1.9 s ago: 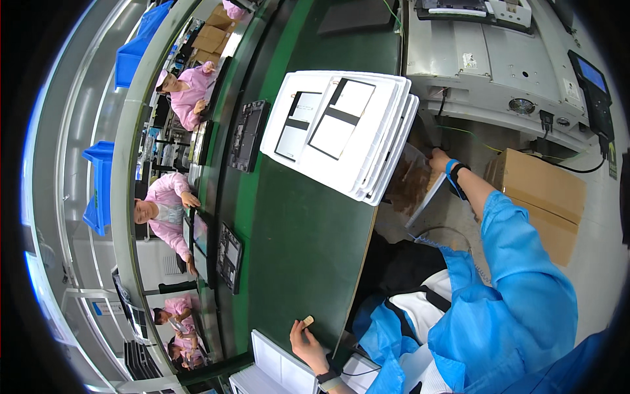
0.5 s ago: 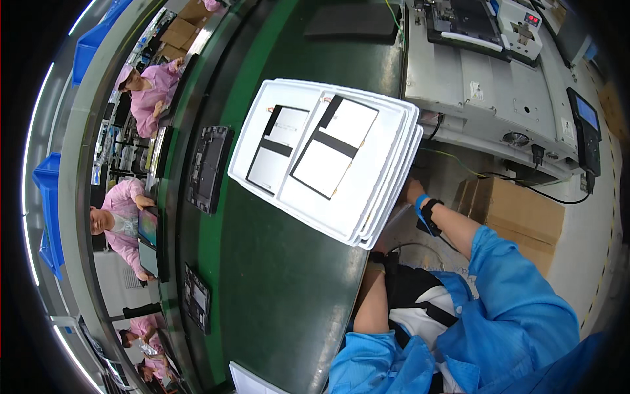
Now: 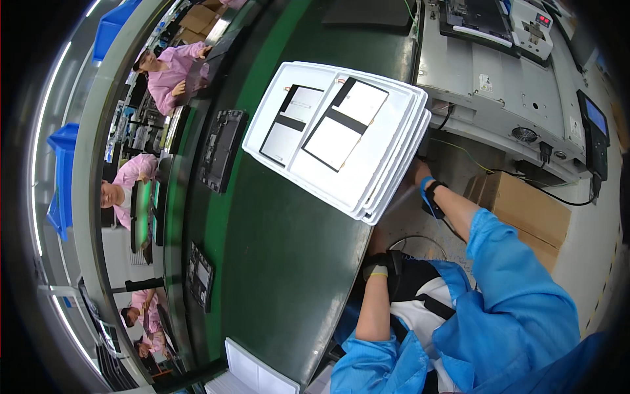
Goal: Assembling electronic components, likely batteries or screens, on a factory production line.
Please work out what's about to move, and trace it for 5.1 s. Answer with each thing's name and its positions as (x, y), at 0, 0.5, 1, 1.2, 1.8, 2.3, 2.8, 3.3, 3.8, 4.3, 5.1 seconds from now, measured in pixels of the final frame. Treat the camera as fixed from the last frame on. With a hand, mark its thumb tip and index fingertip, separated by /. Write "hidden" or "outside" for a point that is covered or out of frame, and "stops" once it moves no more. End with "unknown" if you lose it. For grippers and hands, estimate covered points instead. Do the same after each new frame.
white plastic tray with tan strips: (399, 192) (396, 191) (391, 195) (405, 201) (411, 204) (407, 206) (425, 209) (450, 214) (456, 195) (279, 295) (263, 340)
white two-compartment plastic tray: (261, 370) (261, 370) (261, 370) (261, 370) (261, 370) (261, 370) (261, 370) (261, 370) (261, 370) (271, 390) outside
bunch of tan backing strips: hidden (389, 212) (396, 212) (399, 212) (407, 220) (376, 219) hidden hidden hidden hidden hidden
left hand: (377, 220)/(367, 212) (393, 218)/(383, 212) (368, 238)/(361, 238) (391, 215)/(372, 206) (407, 225)/(398, 217) (381, 219)/(383, 217) (358, 212)/(365, 210) (403, 235)/(400, 235) (384, 353)/(389, 332) outside outside
right hand: (404, 176)/(406, 166) (417, 198)/(419, 190) (414, 193)/(414, 185) (425, 201)/(421, 193) (434, 212)/(431, 201) (435, 212)/(434, 203) (449, 223)/(450, 214) (493, 221)/(490, 207) (483, 205)/(467, 180) (304, 283)/(293, 265) outside

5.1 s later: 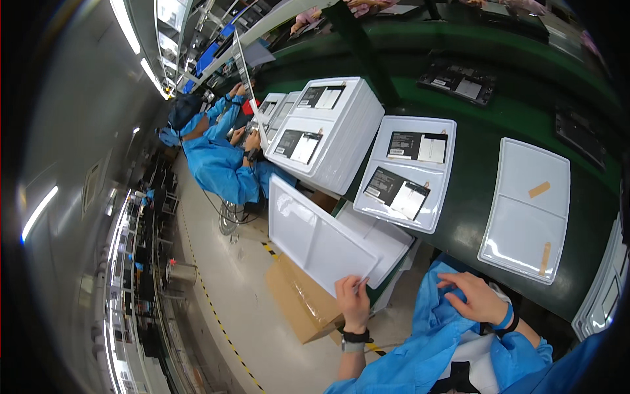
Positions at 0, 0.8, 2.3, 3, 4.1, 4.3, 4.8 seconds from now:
white two-compartment plastic tray: (318, 236) (360, 246) (376, 243) stops
flat black and white battery: (397, 193) (397, 193) (491, 189) (490, 190) (506, 183) (504, 182) (488, 188)
left hand: (363, 281)/(359, 279) (395, 261)/(389, 257) (507, 179)/(501, 164) (504, 174)/(495, 160) (533, 190)/(505, 137) (531, 195)/(500, 142) (516, 180)/(499, 156)
right hand: (451, 296)/(444, 276) (475, 299)/(464, 282) (540, 174)/(541, 164) (523, 184)/(523, 177) (526, 207)/(528, 195) (529, 202)/(531, 193) (524, 200)/(524, 184)

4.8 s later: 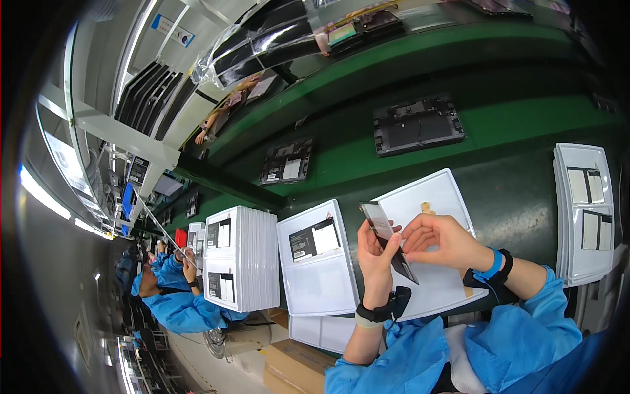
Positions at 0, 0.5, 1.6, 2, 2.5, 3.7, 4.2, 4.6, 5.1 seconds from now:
flat black and white battery: (387, 241) (375, 241) (424, 134) (428, 108) (391, 127) (378, 137) (369, 140) (364, 146) (364, 146)
left hand: (398, 235)/(375, 216) (362, 225)/(358, 211) (417, 158)/(399, 110) (403, 157)/(401, 137) (379, 151)/(363, 117) (378, 172)/(361, 133) (383, 167)/(358, 136) (315, 228)/(308, 220) (312, 229)/(300, 223)
right hand: (409, 257)/(405, 238) (411, 243)/(411, 234) (444, 138)/(438, 107) (449, 109)/(450, 91) (411, 127)/(409, 111) (405, 159)/(398, 122) (397, 164)/(385, 136) (419, 170)/(412, 160) (417, 214)/(409, 202)

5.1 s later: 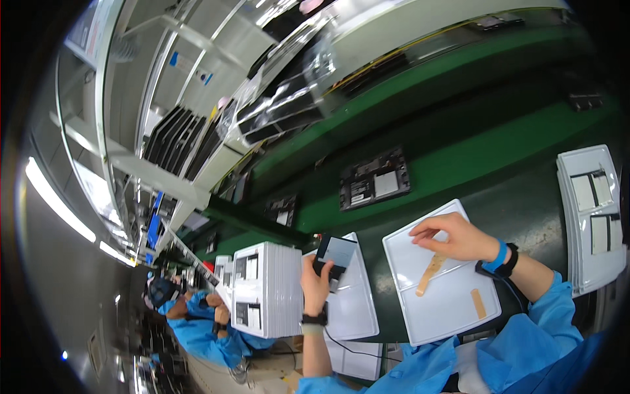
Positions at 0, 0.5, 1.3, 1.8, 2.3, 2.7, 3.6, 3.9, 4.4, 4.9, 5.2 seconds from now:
flat black and white battery: (333, 260) (406, 256) (387, 261) (401, 254) (382, 257) (391, 254) (372, 261) (361, 262) (346, 269) (347, 280) (340, 248)
black open tablet chassis: (582, 91) (582, 91) (582, 91) (582, 91) (582, 91) (582, 91) (582, 91) (582, 91) (582, 91) (556, 105) (546, 108)
tan backing strip: hidden hidden (409, 285) (410, 279) (412, 273) (411, 271) (410, 265) (432, 251) hidden hidden hidden
left hand: (332, 262)/(320, 257) (399, 255)/(395, 248) (377, 250)/(395, 236) (399, 249)/(405, 233) (369, 252)/(382, 234) (383, 252)/(394, 234) (351, 257)/(370, 235) (335, 261)/(356, 236) (327, 266)/(340, 248) (331, 277)/(340, 264) (326, 250)/(328, 231)
right hand: (421, 245)/(414, 235) (428, 227)/(425, 221) (440, 246)/(436, 239) (412, 276)/(412, 262) (436, 266)/(437, 258) (424, 277)/(422, 268) (419, 260)/(421, 259) (440, 258)/(443, 248) (535, 73)/(541, 75) (573, 104)/(590, 102) (560, 113)/(570, 110)

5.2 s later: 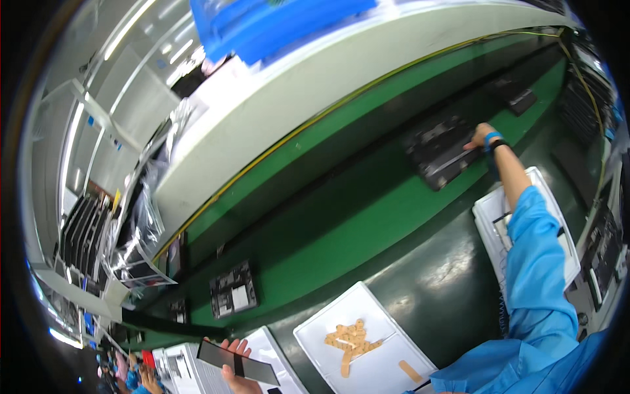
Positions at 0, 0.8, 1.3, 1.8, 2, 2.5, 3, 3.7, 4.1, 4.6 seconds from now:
flat black and white battery: (237, 362) (275, 268) (343, 211) (376, 194) (366, 200) (342, 228) (334, 235) (322, 246) (318, 251) (309, 260)
black open tablet chassis: (444, 153) (353, 238) (336, 237) (336, 237) (336, 237) (336, 237) (333, 233) (318, 244) (313, 248) (302, 253)
left hand: (226, 365)/(226, 342) (289, 269)/(257, 230) (342, 228)/(309, 201) (353, 236)/(343, 220) (351, 234)/(345, 225) (332, 240)/(327, 236) (330, 262)/(305, 227) (320, 270)/(297, 237) (317, 275)/(297, 240) (324, 267)/(302, 241)
right hand: (462, 149)/(474, 141) (353, 201)/(370, 193) (376, 191)/(366, 166) (402, 185)/(401, 162) (392, 189)/(389, 167) (364, 212)/(356, 194) (354, 222)/(347, 204) (357, 248)/(337, 212) (352, 252)/(333, 217) (330, 271)/(316, 241)

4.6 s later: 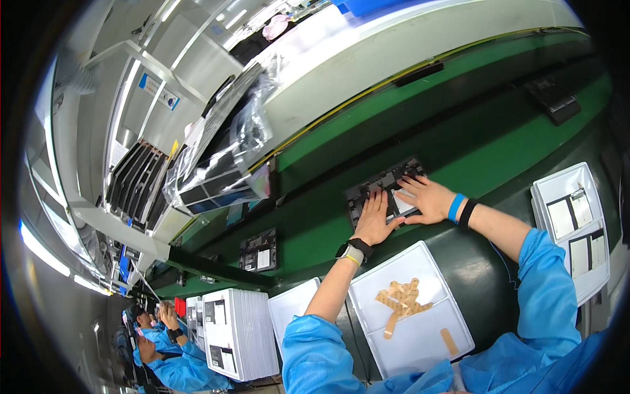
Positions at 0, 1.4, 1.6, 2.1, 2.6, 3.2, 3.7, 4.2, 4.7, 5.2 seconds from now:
white two-compartment plastic tray: (295, 317) (304, 332) (293, 336) outside (318, 391) (326, 383) outside stops
flat black and white battery: (396, 204) (358, 233) stops
flat black and white battery: hidden hidden hidden (300, 313) (300, 313) (300, 313) (300, 313) (301, 306) (372, 306) (369, 305)
black open tablet chassis: (388, 197) (353, 238) (343, 237) stops
left hand: (402, 218)/(383, 190) (283, 359)/(280, 359) (270, 361)/(267, 362) outside outside outside (299, 349)/(292, 341) (307, 316)/(290, 302) (370, 297)/(357, 283) (362, 297)/(346, 282)
right hand: (409, 221)/(400, 189) (401, 214)/(393, 197) (425, 205)/(420, 191) (441, 183)/(434, 177) (439, 187)/(433, 182) (447, 182)/(441, 177) (448, 187)/(442, 182) (441, 200)/(436, 193) (394, 281)/(387, 269) (390, 297)/(387, 292)

